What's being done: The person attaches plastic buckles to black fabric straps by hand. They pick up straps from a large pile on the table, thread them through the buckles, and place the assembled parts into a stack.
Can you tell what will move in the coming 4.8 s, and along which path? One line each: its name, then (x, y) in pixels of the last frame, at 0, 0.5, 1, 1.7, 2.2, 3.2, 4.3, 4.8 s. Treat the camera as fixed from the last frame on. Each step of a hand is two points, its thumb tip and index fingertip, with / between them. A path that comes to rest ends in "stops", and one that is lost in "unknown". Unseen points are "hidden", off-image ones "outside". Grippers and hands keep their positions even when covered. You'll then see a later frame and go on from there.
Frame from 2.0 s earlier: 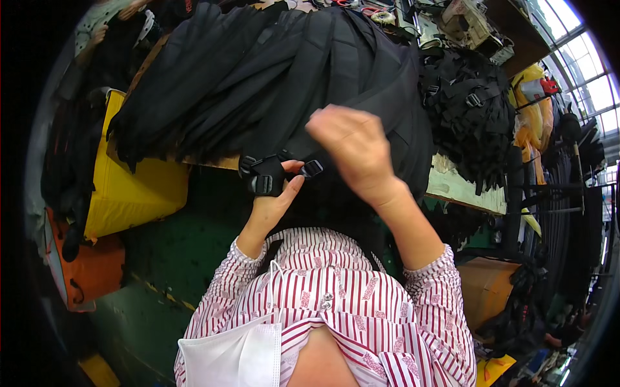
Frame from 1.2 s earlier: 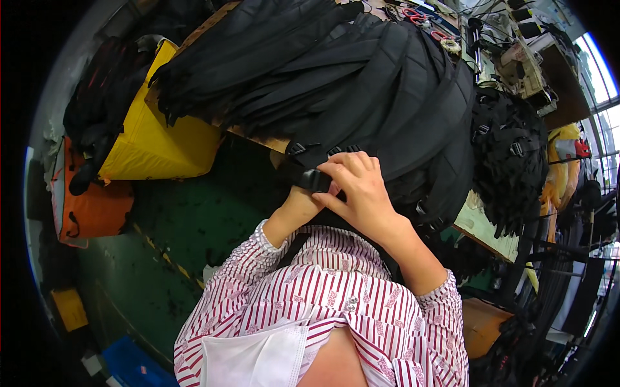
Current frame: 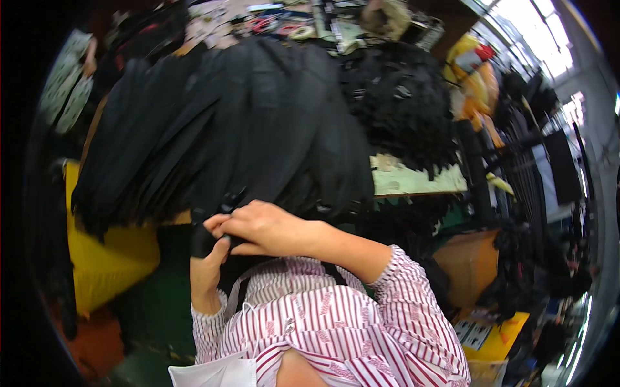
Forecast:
black webbing strap with plastic buckle: (231, 242) (233, 236) (227, 231) (219, 225) (218, 225) (232, 206) (224, 223) (238, 214)
black webbing strap with plastic buckle: (201, 242) (203, 237) (199, 230) (187, 243) (192, 246) (206, 226) (210, 224) (217, 219)
left hand: (227, 237)/(225, 218) (232, 234)/(227, 215) (215, 234)/(217, 214) (205, 232)/(204, 223) (209, 231)/(215, 227) (224, 211)/(231, 208) (232, 219)/(231, 211) (228, 197)/(228, 189)
right hand: (237, 252)/(218, 227) (243, 249)/(226, 228) (237, 250)/(229, 234) (266, 217)/(262, 206) (243, 224)/(236, 210) (235, 188)/(240, 192) (221, 197)/(224, 200) (235, 205)/(238, 204)

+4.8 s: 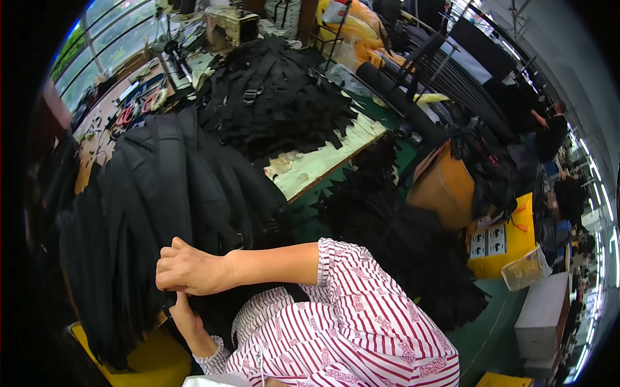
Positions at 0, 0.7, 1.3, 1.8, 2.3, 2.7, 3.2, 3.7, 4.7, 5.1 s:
black webbing strap with plastic buckle: (186, 291) (192, 273) (189, 277) (193, 277) (188, 281) (187, 280) (193, 278) (191, 272) (195, 279) (195, 279)
black webbing strap with plastic buckle: (179, 303) (181, 293) (183, 296) (188, 299) (186, 300) (186, 301) (204, 300) (188, 294) (163, 324) (168, 327)
black padded shoulder strap: hidden hidden hidden hidden hidden hidden hidden hidden (150, 208) (128, 235)
left hand: (178, 279)/(176, 273) (192, 273)/(197, 274) (193, 272)/(194, 273) (197, 274)/(194, 274) (193, 277)/(193, 276) (191, 277)/(191, 275) (186, 279)/(188, 269) (195, 277)/(191, 268) (165, 296)/(152, 290) (162, 307)/(159, 296)
right hand: (173, 289)/(172, 287) (192, 261)/(190, 255) (193, 264)/(191, 260) (194, 265)/(194, 261) (189, 277)/(182, 270) (190, 276)/(181, 269) (203, 270)/(197, 265) (200, 267)/(197, 264) (174, 252)/(153, 250) outside

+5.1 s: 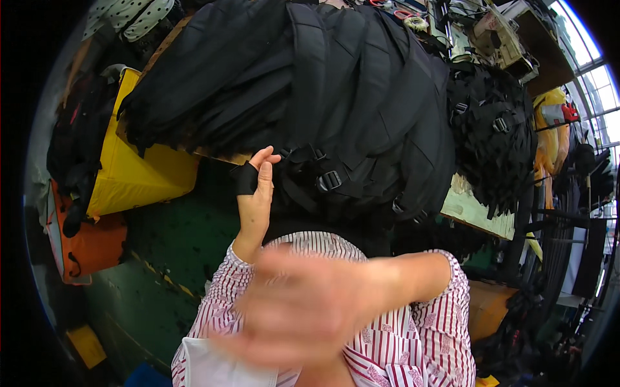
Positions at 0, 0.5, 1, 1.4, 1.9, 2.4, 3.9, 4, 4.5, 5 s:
black webbing strap with plastic buckle: (288, 162) (284, 171) (281, 180) (296, 188) (288, 217) (294, 228) (325, 193) (319, 194) (303, 175) (318, 169)
black webbing strap with plastic buckle: (247, 179) (254, 191) (280, 204) (283, 207) (233, 199) (267, 214) (294, 199) (287, 200) (267, 186) (278, 178)
left hand: (266, 160)/(273, 148) (278, 172)/(283, 161) (322, 197)/(320, 176) (326, 208)/(324, 181) (258, 196)/(274, 184) (285, 225)/(307, 207) (320, 200)/(325, 191) (313, 200)/(318, 193) (292, 178)/(301, 168) (304, 172)/(314, 161)
right hand: (256, 325)/(225, 322) (297, 264)/(282, 260) (283, 191)/(290, 162) (292, 186)/(281, 162) (305, 223)/(284, 203) (310, 229)/(288, 213) (333, 169)/(330, 152) (330, 173)/(327, 161) (329, 154)/(331, 153) (326, 150)/(329, 155)

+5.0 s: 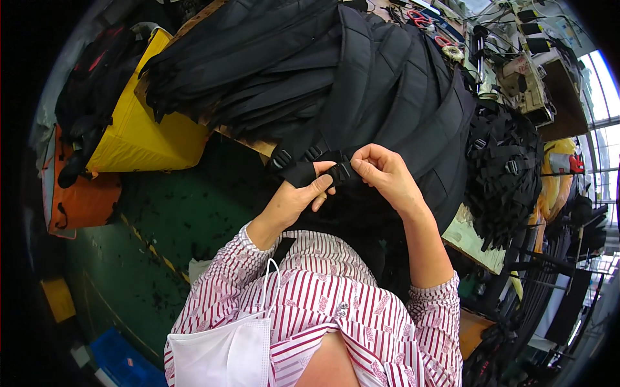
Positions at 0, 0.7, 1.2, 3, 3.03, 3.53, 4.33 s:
black webbing strap with plastic buckle: (341, 173) (343, 180) (349, 184) (357, 183) (357, 186) (360, 196) (363, 198)
black webbing strap with plastic buckle: (299, 174) (303, 174) (314, 176) (320, 172) (321, 173) (327, 180) (327, 178)
left hand: (328, 173)/(337, 164) (331, 172)/(340, 173) (342, 178)/(347, 176) (348, 170)/(355, 171) (349, 173)/(356, 173) (355, 192)/(360, 186) (355, 188)/(357, 185)
right hand: (354, 157)/(355, 162) (351, 162)/(352, 171) (353, 155)/(350, 161) (362, 181)/(366, 168) (361, 181)/(365, 168) (360, 183)/(364, 177) (366, 208)/(365, 187)

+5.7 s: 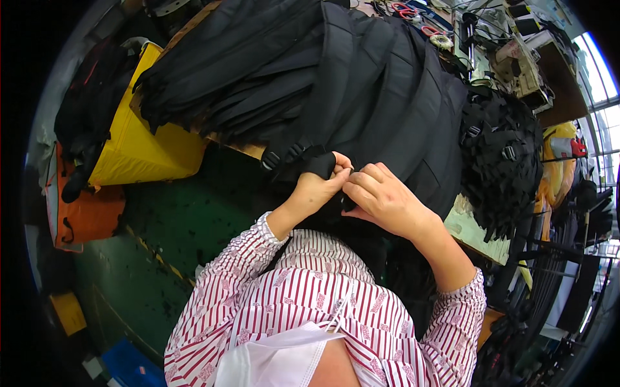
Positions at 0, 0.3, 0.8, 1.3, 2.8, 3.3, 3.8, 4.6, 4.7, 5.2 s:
black webbing strap with plastic buckle: (349, 196) (348, 192) (348, 191) (349, 159) stops
black webbing strap with plastic buckle: (319, 164) (317, 160) (305, 171) (317, 199) (330, 200) (329, 210) (334, 196) (343, 204) (347, 200) (344, 168)
left hand: (348, 167)/(349, 166) (346, 163)/(348, 161) (334, 166)/(340, 162) (348, 206)/(350, 199) (338, 200)/(351, 187) (343, 218)/(342, 164) (319, 187)/(330, 169) (347, 207)/(347, 205) (349, 203)/(348, 203) (345, 170)/(349, 174)
right hand: (352, 212)/(348, 187) (351, 208)/(349, 184) (359, 206)/(353, 171) (344, 192)/(346, 173) (352, 214)/(357, 206) (342, 219)/(337, 197) (360, 206)/(364, 200) (413, 209)/(410, 194) (414, 210)/(410, 198) (407, 176)/(413, 174)

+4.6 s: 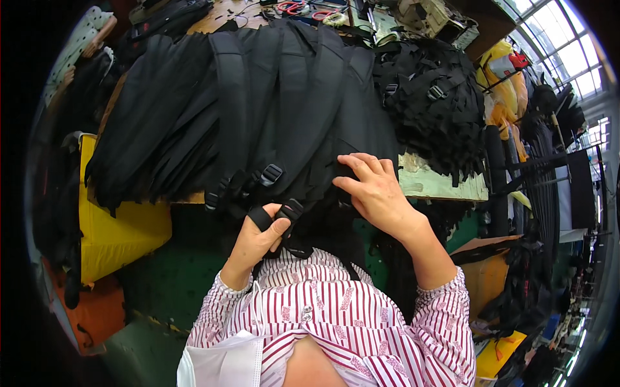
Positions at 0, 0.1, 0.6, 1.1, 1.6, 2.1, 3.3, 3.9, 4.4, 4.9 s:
black webbing strap with plastic buckle: (286, 215) (287, 210) (272, 181) (303, 186) (309, 181) (314, 185) (315, 182) (327, 175) (323, 177) (331, 177)
left hand: (289, 216)/(291, 213) (289, 212)/(291, 211) (273, 183)/(281, 184) (297, 187)/(308, 182) (303, 181)/(311, 174) (306, 184)/(314, 178) (320, 179)/(325, 176) (332, 170)/(325, 168) (334, 177)/(324, 170) (322, 166)/(327, 168)
right hand: (356, 191)/(345, 178) (359, 191)/(349, 181) (332, 163)/(336, 158) (324, 165)/(326, 167) (323, 160)/(322, 167) (321, 168)/(326, 175) (330, 179)/(329, 174) (354, 169)/(356, 165) (347, 168)/(350, 165) (346, 169)/(343, 158)

